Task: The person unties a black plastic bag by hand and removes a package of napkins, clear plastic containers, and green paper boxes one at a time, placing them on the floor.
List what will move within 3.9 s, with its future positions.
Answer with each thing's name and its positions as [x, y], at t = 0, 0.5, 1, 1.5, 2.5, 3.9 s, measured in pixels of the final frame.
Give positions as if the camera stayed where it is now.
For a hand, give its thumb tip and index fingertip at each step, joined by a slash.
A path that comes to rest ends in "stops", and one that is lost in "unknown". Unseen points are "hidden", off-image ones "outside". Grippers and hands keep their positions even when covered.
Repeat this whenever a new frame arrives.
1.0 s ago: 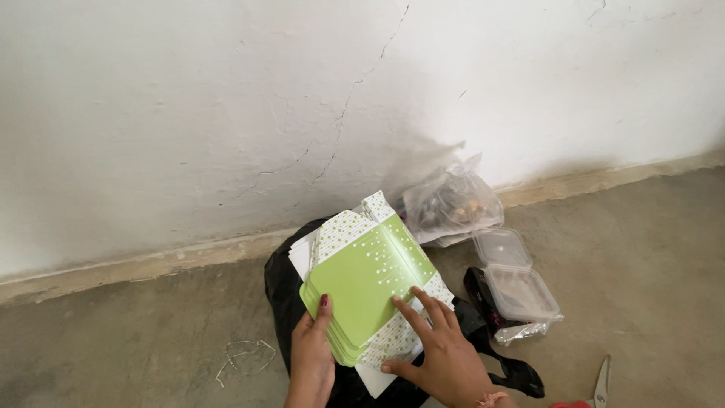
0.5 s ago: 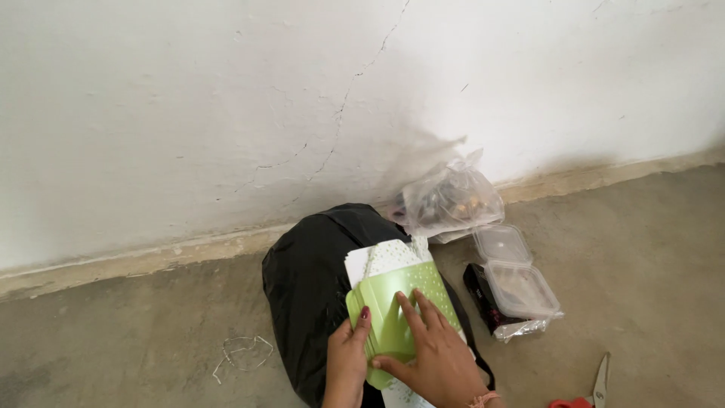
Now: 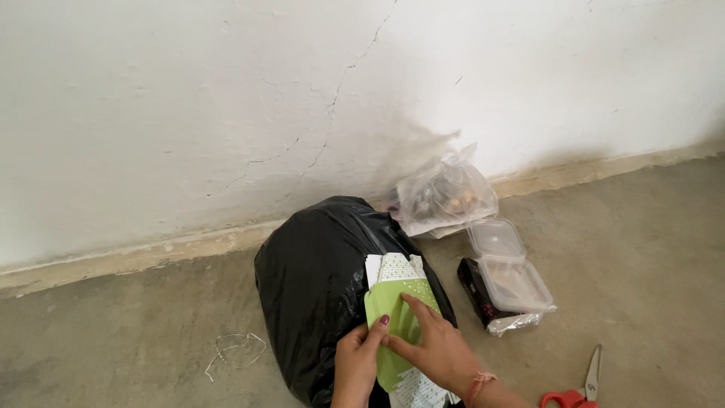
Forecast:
left hand: [382, 319]/[390, 336] [384, 324]/[395, 329] [392, 326]/[399, 329] [403, 348]/[401, 329] [401, 338]/[402, 321] [416, 336]/[415, 336]
right hand: [386, 341]/[406, 294] [393, 343]/[406, 290] [399, 343]/[412, 292] [411, 372]/[409, 299] [407, 361]/[396, 290] [420, 347]/[430, 292]

